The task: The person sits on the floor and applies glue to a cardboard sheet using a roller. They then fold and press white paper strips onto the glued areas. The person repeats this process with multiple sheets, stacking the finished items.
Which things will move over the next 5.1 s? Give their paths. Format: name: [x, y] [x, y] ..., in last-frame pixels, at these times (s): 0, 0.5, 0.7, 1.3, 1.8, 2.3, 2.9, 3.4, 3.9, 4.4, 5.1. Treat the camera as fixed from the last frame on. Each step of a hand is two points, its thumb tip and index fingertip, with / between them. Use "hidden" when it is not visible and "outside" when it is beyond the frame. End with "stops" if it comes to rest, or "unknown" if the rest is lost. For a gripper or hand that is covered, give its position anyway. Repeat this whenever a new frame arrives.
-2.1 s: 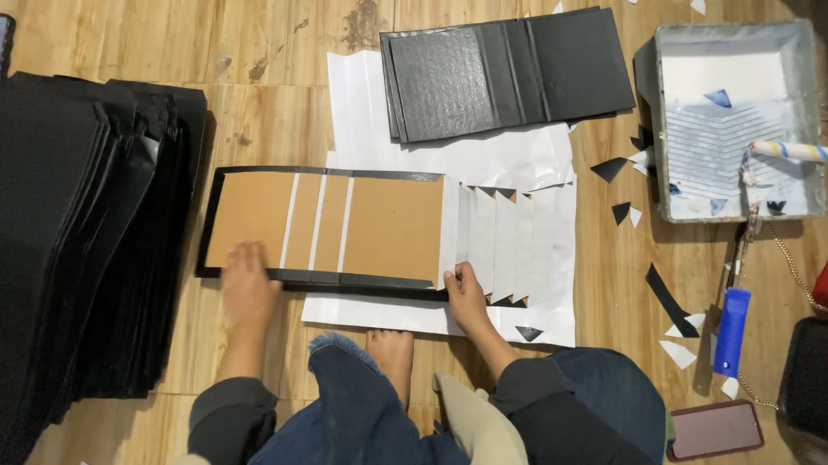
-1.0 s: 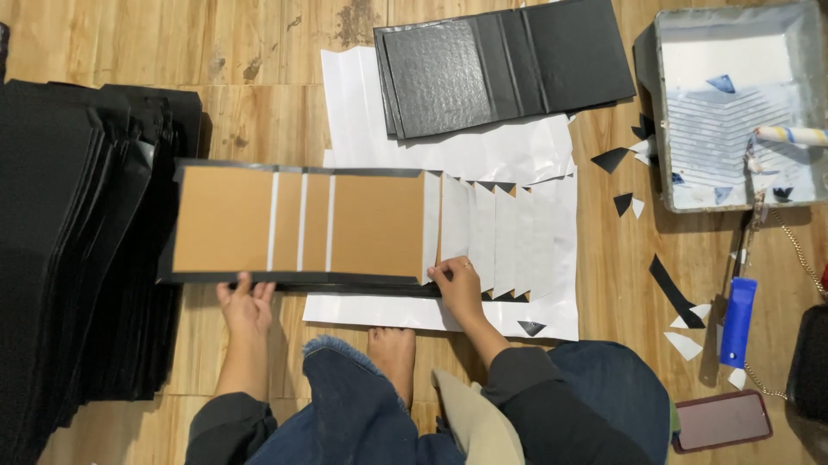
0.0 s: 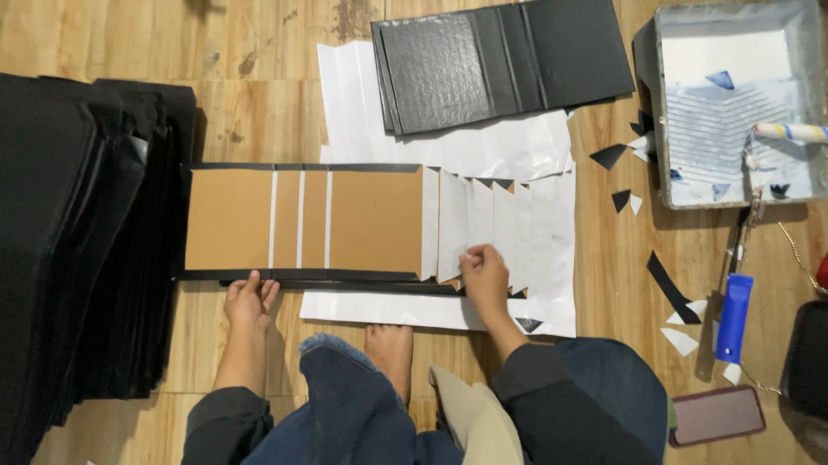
black-edged brown cardboard cover sheet: [26, 245] [26, 245] [26, 245] [26, 245] [26, 245] [26, 245] [26, 245] [26, 245] [26, 245] [26, 245] outside
left hand: [254, 274]/[249, 283] [257, 274]/[256, 282] [257, 274]/[255, 285] [258, 281]/[257, 288] [258, 280]/[254, 288] [221, 274]/[184, 286] [387, 305]/[399, 281] [390, 326]/[391, 315] [390, 325]/[390, 317] [388, 322]/[383, 323] [57, 264]/[3, 263]
right hand: [465, 258]/[472, 256] [450, 270]/[450, 270] [426, 268]/[451, 258] [432, 272]/[440, 273] [454, 271]/[461, 278] [454, 269]/[461, 278] [531, 242]/[536, 246] [551, 258]/[555, 260] [557, 261]/[556, 262] [566, 258]/[573, 260] [559, 241]/[556, 249]

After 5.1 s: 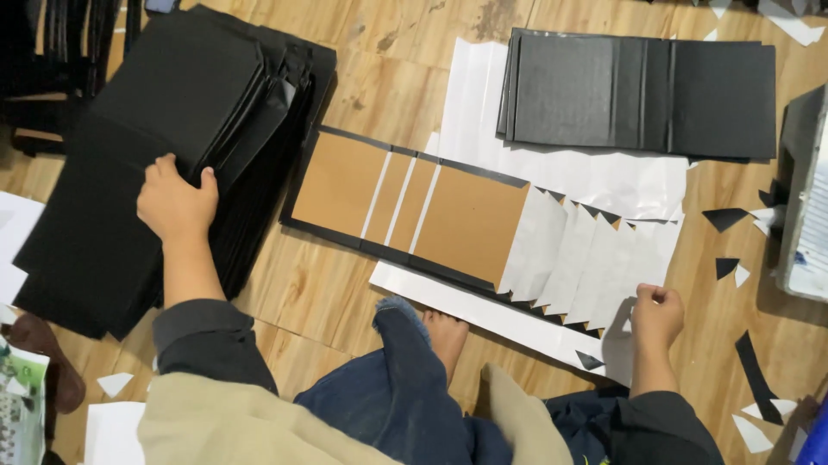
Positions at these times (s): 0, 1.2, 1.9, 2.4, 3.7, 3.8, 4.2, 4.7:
black-edged brown cardboard cover sheet: [136, 174] [485, 275] [511, 269] [375, 196] [384, 198] [385, 197] [375, 194] [375, 194]
glue roller with blue handle: [815, 439] [815, 439] [815, 439] [815, 439] [815, 439] [815, 439] [815, 439] outside
left hand: [206, 171]/[169, 158] [436, 248]/[459, 229] [390, 304]/[388, 284] [281, 146]/[262, 122] [437, 279]/[469, 252] [437, 279]/[469, 252] [432, 274]/[461, 250] [431, 269]/[462, 248]
right hand: [650, 288]/[644, 295] [590, 281]/[609, 260] [651, 269]/[663, 269] [511, 276]/[520, 274] [669, 279]/[657, 280] [749, 289]/[730, 294] outside/[816, 410] outside

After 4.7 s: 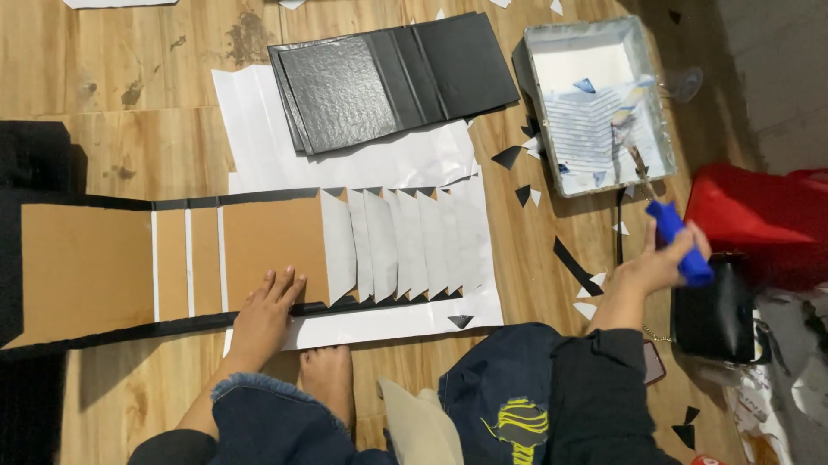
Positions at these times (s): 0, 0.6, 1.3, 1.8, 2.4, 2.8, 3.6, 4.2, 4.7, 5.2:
glue roller with blue handle: [649, 187] [612, 104] [588, 149] [514, 201] [402, 280] [501, 225] [467, 203] [420, 329] [377, 354] [402, 320]
left hand: [280, 313]/[301, 277] [285, 319]/[302, 281] [304, 308]/[305, 280] [297, 298]/[303, 280] [297, 302]/[304, 284] [294, 300]/[301, 281] [295, 304]/[301, 285] stops
right hand: [682, 229]/[687, 229] [605, 126]/[615, 119] [589, 176]/[598, 163] unknown

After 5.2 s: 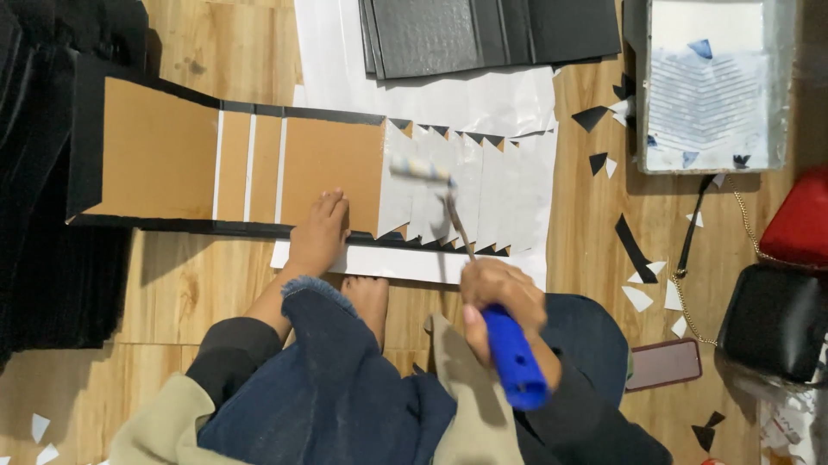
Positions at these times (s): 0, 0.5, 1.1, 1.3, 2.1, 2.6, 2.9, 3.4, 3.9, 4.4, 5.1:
glue roller with blue handle: [471, 256] [489, 292] [538, 228] [779, 194] [694, 142] [678, 129] [743, 120] [645, 302] [590, 303] [607, 306] [549, 289]
right hand: [461, 314]/[470, 321] [480, 326]/[489, 335] [568, 247]/[566, 257] outside [683, 170]/[703, 162] [659, 160]/[678, 145] [733, 150]/[749, 138] [723, 352]/[730, 356] [606, 365]/[612, 364] [682, 383]/[673, 372] [561, 348]/[567, 352]

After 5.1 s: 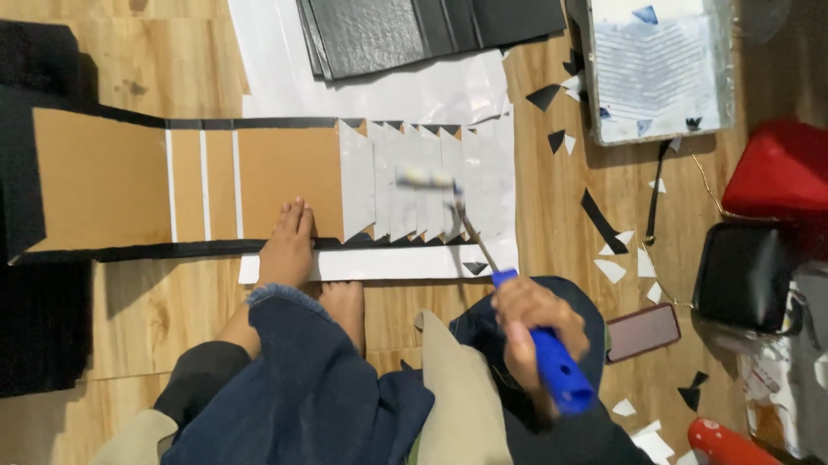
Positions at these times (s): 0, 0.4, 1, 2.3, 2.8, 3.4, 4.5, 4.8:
glue roller with blue handle: [495, 269] [507, 252] [439, 282] [554, 229] [544, 246] [539, 240] [553, 318] [543, 320]
right hand: [511, 326]/[518, 329] [532, 308]/[536, 312] [432, 340]/[441, 347] [592, 247]/[576, 270] [569, 280]/[572, 292] [566, 271]/[567, 286] [582, 362]/[590, 370] [581, 377]/[586, 383]

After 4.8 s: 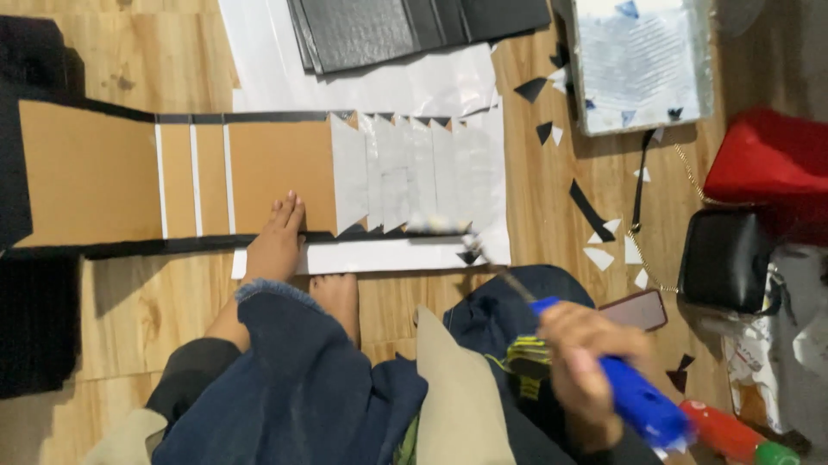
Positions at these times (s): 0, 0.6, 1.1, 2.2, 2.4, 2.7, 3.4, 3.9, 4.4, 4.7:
glue roller with blue handle: [533, 302] [515, 283] [494, 267] [450, 188] [474, 211] [503, 190] [678, 169] [612, 169] stops
left hand: [299, 239]/[301, 202] [299, 237]/[302, 201] [294, 238]/[300, 201] [301, 246]/[299, 204] [302, 247]/[299, 206] [304, 246]/[298, 203] [272, 256]/[283, 258] [260, 236]/[250, 251] stops
right hand: [571, 351]/[576, 357] [552, 335]/[560, 342] [518, 324]/[524, 326] [450, 225]/[452, 234] [490, 246]/[491, 254] [517, 217]/[519, 230] [746, 250]/[714, 231] [500, 212]/[502, 215] [501, 220]/[501, 222] [498, 219]/[500, 220]

